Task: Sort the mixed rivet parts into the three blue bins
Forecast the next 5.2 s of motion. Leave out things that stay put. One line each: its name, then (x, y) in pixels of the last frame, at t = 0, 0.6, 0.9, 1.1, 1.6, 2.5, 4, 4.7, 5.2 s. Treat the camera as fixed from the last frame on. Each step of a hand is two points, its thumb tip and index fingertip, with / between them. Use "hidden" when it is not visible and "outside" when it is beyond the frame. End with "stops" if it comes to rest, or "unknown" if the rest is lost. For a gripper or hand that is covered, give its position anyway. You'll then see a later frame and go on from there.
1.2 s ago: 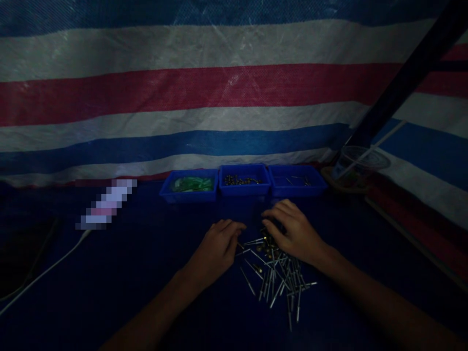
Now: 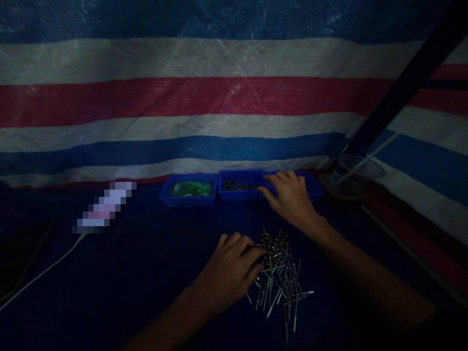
small brass rivet part: hidden (257, 241) (345, 244) (264, 180) hidden hidden hidden hidden hidden
small brass rivet part: hidden hidden hidden hidden (259, 247) (306, 182) hidden hidden hidden
left hand: (261, 267)/(266, 257) (253, 235)/(249, 231) (261, 255)/(266, 251) (267, 267)/(273, 258) (253, 251)/(256, 254) (260, 286)/(260, 277) (261, 247)/(259, 243) (263, 262)/(266, 259) (252, 247)/(239, 232)
right hand: (266, 182)/(267, 177) (255, 245)/(254, 241) (307, 231)/(316, 236) (273, 194)/(274, 183) (281, 217)/(278, 210) (282, 192)/(279, 182) (262, 254)/(270, 247) (271, 194)/(278, 186) (253, 248)/(248, 238)

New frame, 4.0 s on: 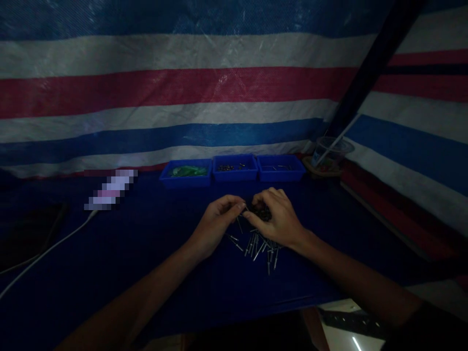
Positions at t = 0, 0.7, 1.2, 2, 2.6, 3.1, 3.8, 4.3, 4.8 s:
left hand: (245, 205)/(245, 205) (251, 225)/(254, 224) (239, 208)/(229, 199) (255, 226)/(256, 225) (234, 204)/(235, 205) (254, 215)/(256, 212) (234, 190)/(234, 184) (246, 210)/(249, 210) (236, 187)/(238, 186)
right hand: (247, 212)/(253, 207) (255, 168)/(262, 163) (240, 210)/(236, 204) (251, 182)/(254, 177) (239, 204)/(237, 203) (253, 172)/(254, 166) (238, 198)/(242, 200) (250, 183)/(251, 178) (243, 193)/(242, 192)

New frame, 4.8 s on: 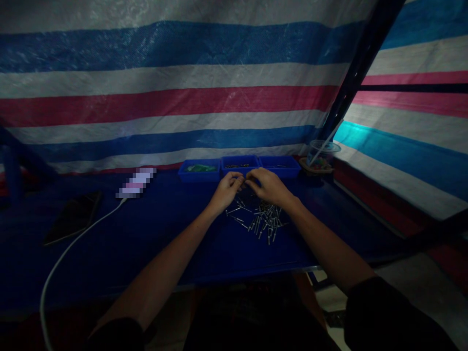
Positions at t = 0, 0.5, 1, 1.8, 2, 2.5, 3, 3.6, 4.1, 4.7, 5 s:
small brass rivet part: hidden hidden (236, 176) (267, 145) (257, 156) hidden hidden hidden hidden hidden hidden
small brass rivet part: hidden hidden hidden hidden hidden (239, 181) (256, 138) hidden hidden hidden hidden
small brass rivet part: hidden hidden hidden hidden hidden hidden hidden (237, 182) (241, 176) (239, 180) (270, 142)
left hand: (242, 179)/(243, 178) (255, 200)/(254, 199) (236, 180)/(233, 171) (248, 199)/(248, 194) (244, 203)/(245, 203) (238, 177)/(239, 186) (226, 187)/(226, 183) (238, 181)/(235, 182) (241, 175)/(240, 175) (239, 176)/(238, 178) (250, 189)/(251, 184)
right hand: (247, 183)/(246, 182) (257, 164)/(259, 158) (240, 186)/(235, 176) (268, 148)/(262, 146) (255, 163)/(257, 157) (242, 185)/(240, 184) (257, 146)/(260, 142) (237, 185)/(240, 186) (239, 182)/(241, 183) (239, 184)/(238, 189) (273, 145)/(263, 144)

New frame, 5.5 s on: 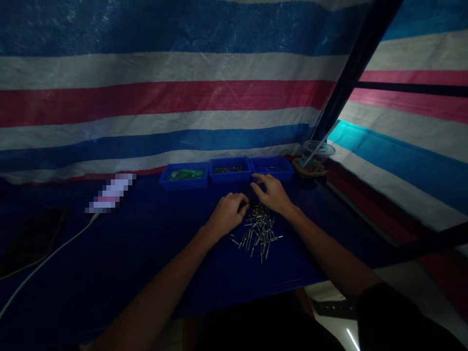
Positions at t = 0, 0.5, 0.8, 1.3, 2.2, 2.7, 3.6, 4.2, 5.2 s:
small brass rivet part: hidden (240, 193) (242, 185) (249, 160) hidden hidden hidden hidden hidden
left hand: (248, 205)/(250, 204) (239, 192)/(238, 180) (236, 186)/(237, 182) (248, 195)/(251, 196) (253, 205)/(258, 202) (243, 201)/(245, 203) (238, 191)/(239, 196) (253, 211)/(260, 210) (234, 188)/(228, 188)
right hand: (253, 182)/(251, 174) (240, 201)/(238, 196) (246, 189)/(245, 187) (246, 167)/(248, 160) (257, 140)/(258, 131) (248, 180)/(246, 178) (265, 159)/(261, 164) (254, 177)/(253, 179) (231, 197)/(234, 192)

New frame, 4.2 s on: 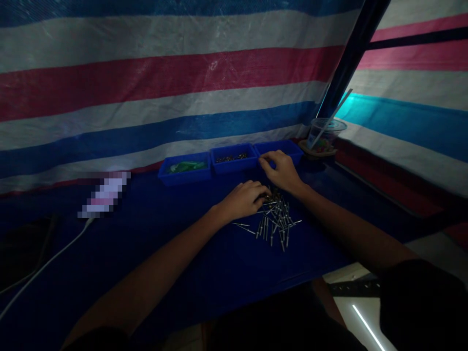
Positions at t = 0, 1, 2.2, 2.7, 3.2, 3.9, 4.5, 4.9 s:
small brass rivet part: hidden (240, 175) (293, 118) hidden hidden hidden hidden hidden
small brass rivet part: hidden hidden hidden hidden (242, 177) (257, 143) hidden hidden
left hand: (265, 200)/(272, 197) (242, 175)/(236, 176) (253, 198)/(246, 192) (258, 201)/(265, 200) (242, 174)/(241, 185) (247, 200)/(253, 198) (241, 174)/(242, 167) (232, 199)/(235, 196)
right hand: (262, 162)/(260, 165) (240, 186)/(242, 180) (294, 123)/(282, 121) (251, 173)/(254, 160) (245, 184)/(241, 182) (258, 147)/(258, 145) (249, 180)/(250, 183) (281, 150)/(285, 145)

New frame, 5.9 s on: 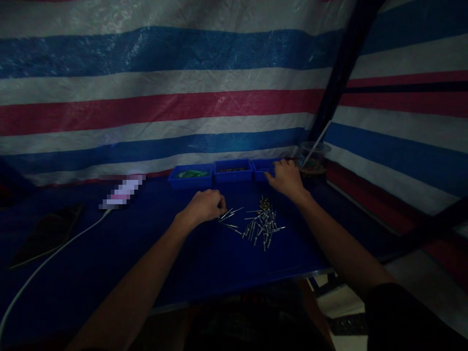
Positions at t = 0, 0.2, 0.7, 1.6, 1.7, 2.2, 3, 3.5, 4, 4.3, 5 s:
thin silver rivet pin: hidden hidden (223, 210) (219, 202) (226, 199) (230, 195) (278, 141) hidden hidden hidden hidden
small brass rivet part: hidden hidden hidden hidden hidden hidden hidden hidden hidden (247, 195) (273, 151)
left hand: (224, 211)/(223, 212) (226, 207)/(225, 211) (213, 212)/(217, 215) (212, 206)/(212, 210) (220, 201)/(220, 206) (228, 191)/(226, 204) (246, 204)/(242, 214) (254, 198)/(254, 200) (256, 204)/(260, 204) (247, 197)/(248, 194) (248, 196)/(249, 189)
right hand: (266, 172)/(273, 167) (237, 194)/(238, 183) (228, 210)/(228, 203) (241, 189)/(242, 183) (231, 202)/(233, 199) (235, 194)/(237, 198) (283, 148)/(279, 142) (266, 167)/(265, 170) (263, 175)/(260, 165) (250, 183)/(246, 180) (275, 158)/(267, 151)

